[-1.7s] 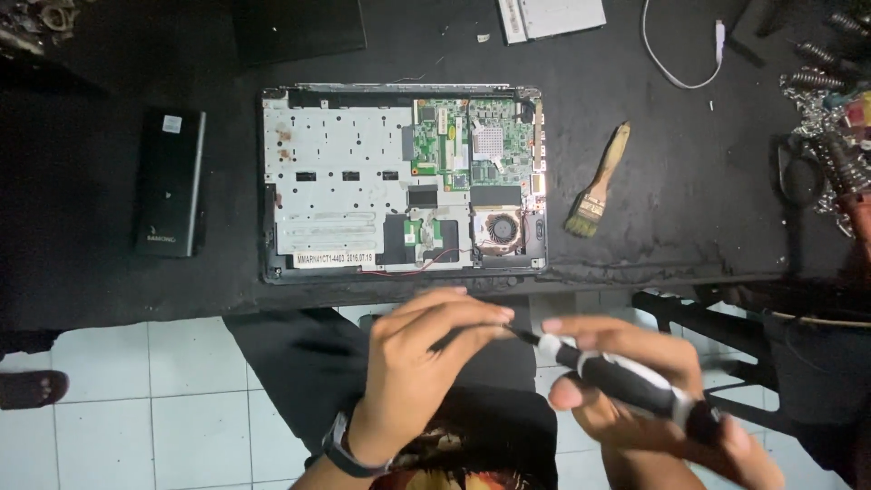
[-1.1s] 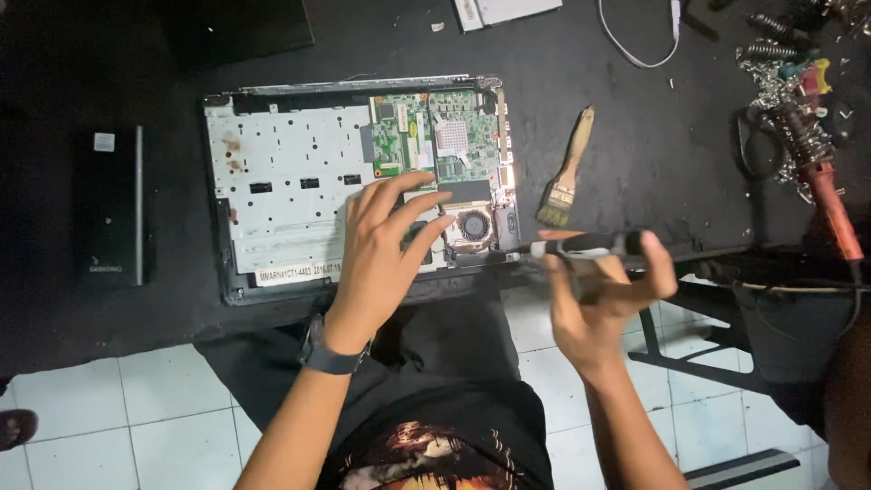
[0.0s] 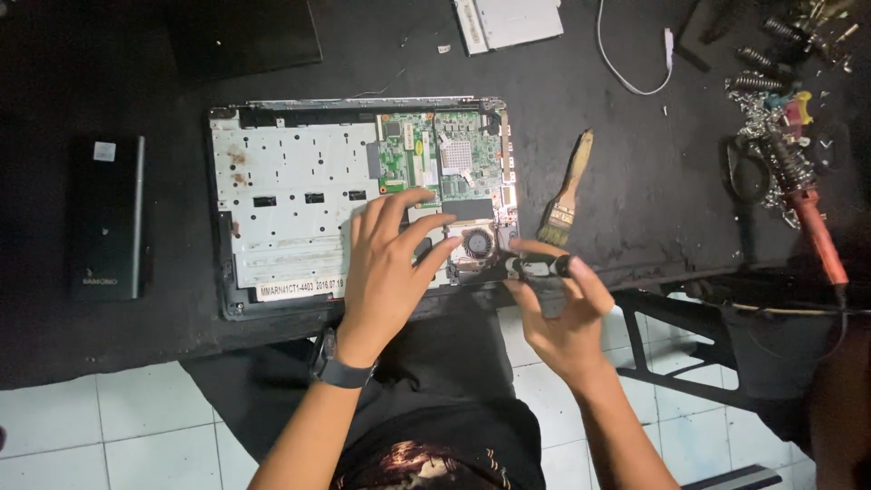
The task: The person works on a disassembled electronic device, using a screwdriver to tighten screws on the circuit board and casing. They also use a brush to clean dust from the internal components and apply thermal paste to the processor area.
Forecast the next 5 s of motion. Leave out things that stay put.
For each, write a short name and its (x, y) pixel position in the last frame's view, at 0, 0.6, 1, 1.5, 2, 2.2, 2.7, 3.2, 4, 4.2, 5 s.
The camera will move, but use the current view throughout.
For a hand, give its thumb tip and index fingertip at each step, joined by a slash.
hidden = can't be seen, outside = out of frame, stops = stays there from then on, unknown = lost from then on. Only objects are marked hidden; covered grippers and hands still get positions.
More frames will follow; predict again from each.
black and white screwdriver: (539, 267) (535, 272) (536, 268) (534, 265) (534, 266) (536, 268) (462, 114) outside (527, 177) (551, 239) (517, 240)
left hand: (458, 241)/(450, 224) (457, 241)/(449, 225) (456, 241)/(450, 224) (456, 241)/(448, 224) (455, 241)/(448, 223) (455, 242)/(449, 225) (443, 241)/(438, 224) (428, 241)/(423, 235) (410, 227)/(409, 207) (432, 238)/(431, 221) (436, 242)/(438, 231)
right hand: (510, 274)/(573, 258) (516, 277)/(571, 278) (512, 273)/(575, 266) (505, 273)/(566, 262) (509, 271)/(567, 263) (516, 274)/(570, 262) (421, 144)/(496, 75) outside (486, 186)/(580, 155) (524, 235)/(612, 246) (498, 245)/(579, 242)

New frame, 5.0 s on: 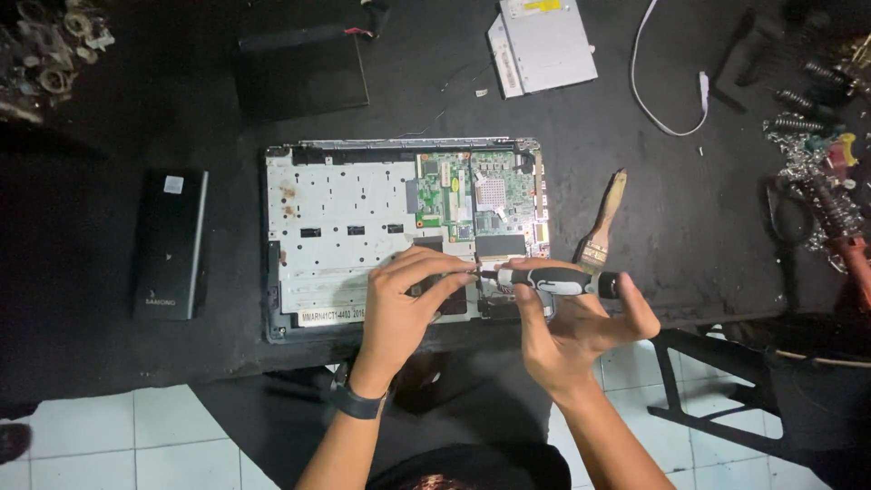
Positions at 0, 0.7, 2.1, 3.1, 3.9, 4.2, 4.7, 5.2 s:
black and white screwdriver: (551, 280) (533, 283) (552, 269) (550, 266) (545, 259) stops
right hand: (531, 283)/(614, 287) (500, 288)/(591, 277) (532, 288)/(602, 247) (525, 287)/(595, 243) (516, 277)/(585, 228) (520, 277)/(589, 232) (518, 279)/(585, 231) (516, 274)/(584, 228)

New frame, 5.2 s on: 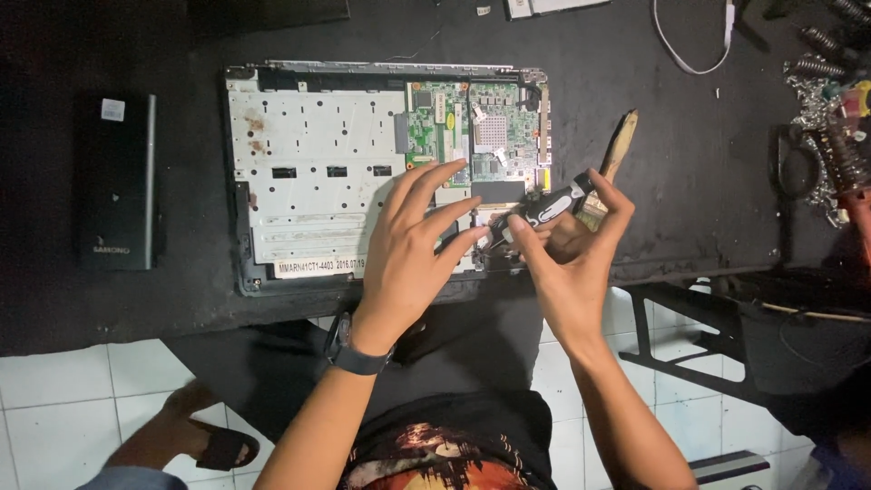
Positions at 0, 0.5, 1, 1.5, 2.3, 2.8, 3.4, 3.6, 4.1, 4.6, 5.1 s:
black and white screwdriver: (547, 207) (547, 206) (636, 223) (675, 243) (688, 335) (620, 344) (624, 275) (565, 262) (540, 251) (520, 265) (524, 262)
left hand: (485, 229)/(478, 204) (484, 229)/(478, 204) (500, 285)/(500, 252) (545, 314)/(529, 270) (529, 311)/(530, 299) (521, 321)/(523, 303) (479, 245)/(486, 212) (483, 230)/(478, 201) stops
right hand: (516, 223)/(595, 172) (519, 226)/(595, 174) (596, 237)/(702, 184) (612, 254)/(757, 214) (613, 309)/(801, 333) (578, 356)/(695, 357) (569, 267)/(689, 271) (545, 255)/(637, 245) (514, 259)/(579, 235) (496, 271)/(555, 254) (497, 268)/(562, 249)

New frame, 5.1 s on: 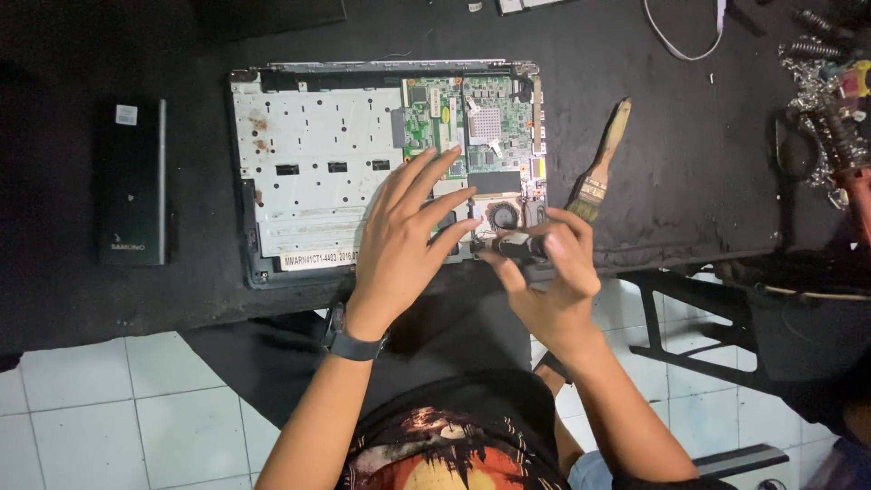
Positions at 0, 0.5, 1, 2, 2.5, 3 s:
black and white screwdriver: (516, 245) (512, 248) (511, 248) (676, 179) (636, 149) (618, 165)
left hand: (478, 223)/(473, 195) (478, 221)/(473, 194) (477, 222)/(473, 194) (448, 200)/(454, 184) (349, 280)/(360, 270) (250, 334)/(257, 326)
right hand: (493, 255)/(551, 230) (487, 259)/(540, 226) (486, 254)/(534, 227) (652, 194)/(744, 165) (626, 177)/(653, 157) (489, 242)/(489, 229)

